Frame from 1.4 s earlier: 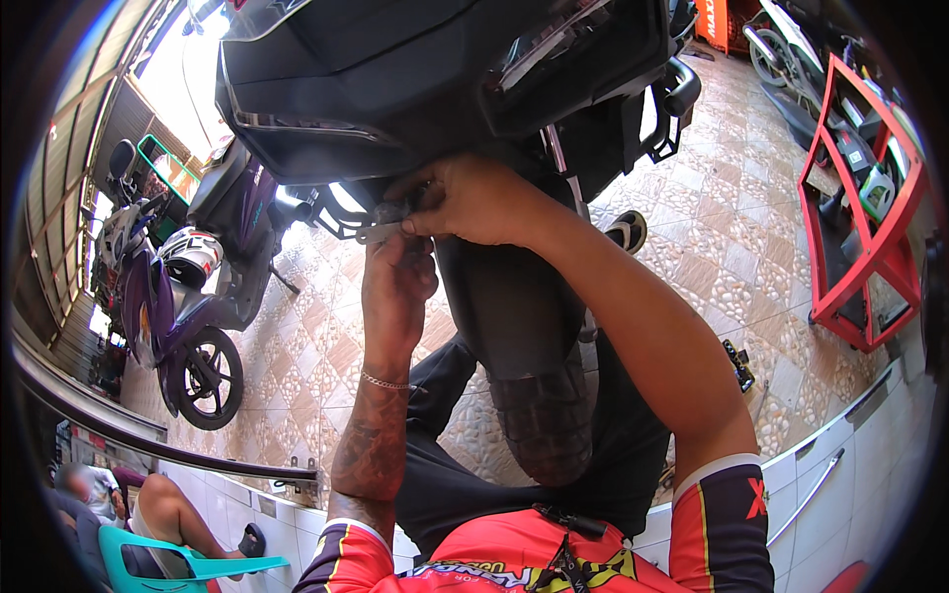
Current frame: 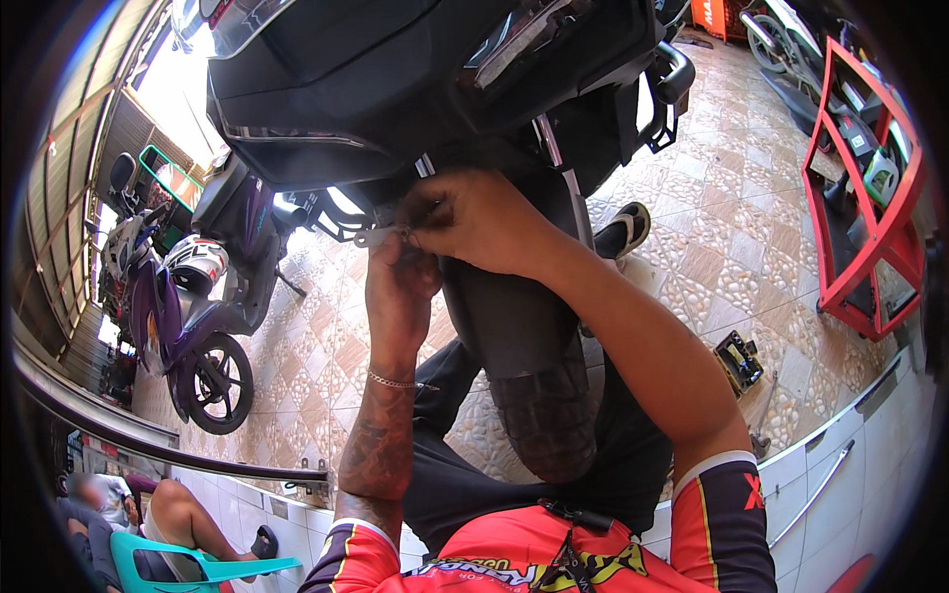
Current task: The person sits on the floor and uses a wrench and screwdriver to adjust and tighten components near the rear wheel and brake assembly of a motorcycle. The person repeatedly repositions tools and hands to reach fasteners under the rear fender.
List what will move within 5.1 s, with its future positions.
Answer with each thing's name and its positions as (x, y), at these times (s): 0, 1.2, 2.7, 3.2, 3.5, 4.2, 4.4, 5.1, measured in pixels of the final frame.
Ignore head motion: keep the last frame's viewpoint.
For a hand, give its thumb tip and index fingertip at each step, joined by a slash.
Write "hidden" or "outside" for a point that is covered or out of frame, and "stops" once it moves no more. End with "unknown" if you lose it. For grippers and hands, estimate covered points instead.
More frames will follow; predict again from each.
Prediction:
small dark bolt: hidden hidden (771, 481) (772, 462) hidden hidden hidden hidden
right hand: (418, 239)/(409, 217) (422, 240)/(414, 216) (765, 478)/(770, 477) (770, 452)/(774, 451) (684, 341)/(691, 319) (421, 239)/(413, 225) (426, 239)/(421, 224) (421, 238)/(421, 229)

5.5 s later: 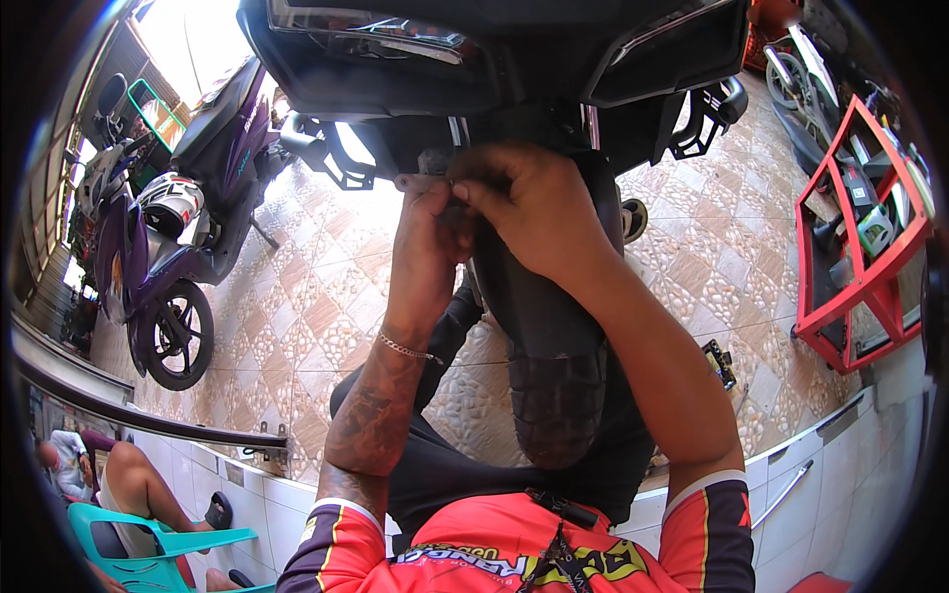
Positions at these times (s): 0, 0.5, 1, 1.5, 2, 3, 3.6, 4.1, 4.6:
silver metal bracket with small black lamp: (424, 181) (426, 180) (429, 178) (435, 176) (441, 173) stops
left hand: (430, 182)/(459, 193) (434, 183)/(457, 188) (435, 182)/(459, 187) (442, 187)/(458, 188) (448, 186)/(460, 188) (442, 187)/(461, 183) (450, 187)/(463, 178) stops
right hand: (469, 190)/(465, 173) (471, 190)/(467, 171) (476, 190)/(480, 172) (477, 192)/(481, 173) (479, 190)/(485, 171) (479, 191)/(488, 179) (487, 201)/(493, 179) stops

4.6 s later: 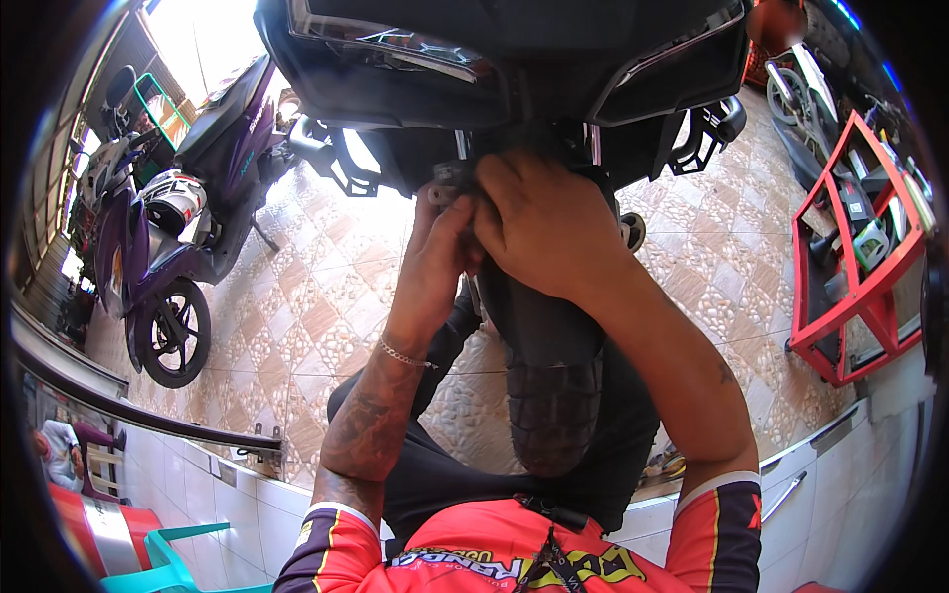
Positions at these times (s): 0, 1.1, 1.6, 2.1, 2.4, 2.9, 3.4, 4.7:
silver metal bracket with small black lamp: (449, 190) (451, 188) (395, 155) (388, 157) (384, 159) (379, 161) (385, 166) hidden
left hand: (456, 201)/(465, 191) (442, 201)/(466, 196) (384, 174)/(422, 166) (398, 160)/(413, 153) (389, 162)/(405, 157) (380, 160)/(414, 168) (389, 171)/(414, 168) (490, 221)/(462, 177)
right hand: (491, 208)/(499, 190) (480, 214)/(463, 180) (433, 191)/(432, 169) (440, 190)/(440, 162) (413, 179)/(423, 155) (677, 313)/(680, 315) (653, 434)/(658, 435) (457, 215)/(426, 182)

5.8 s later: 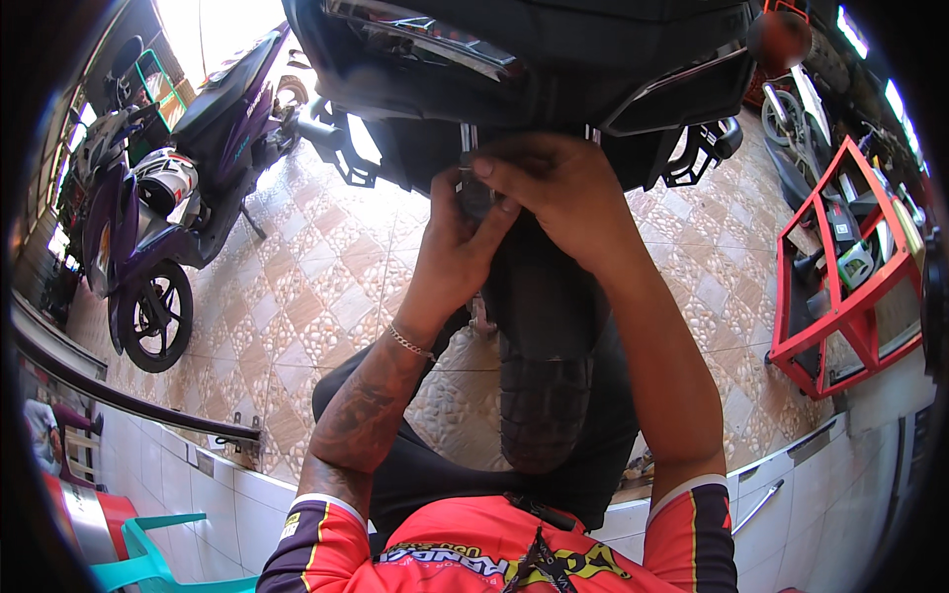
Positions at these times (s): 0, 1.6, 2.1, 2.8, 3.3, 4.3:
silver metal bracket with small black lamp: (473, 184) (527, 176) (528, 171) (523, 185) stops
left hand: (509, 205)/(479, 178) (529, 205)/(481, 171) (527, 202)/(480, 168) stops
right hand: (488, 169)/(489, 164) (548, 179)/(545, 140) (535, 159)/(533, 146) (532, 203)/(523, 174) (540, 202)/(546, 165) (543, 195)/(546, 162)

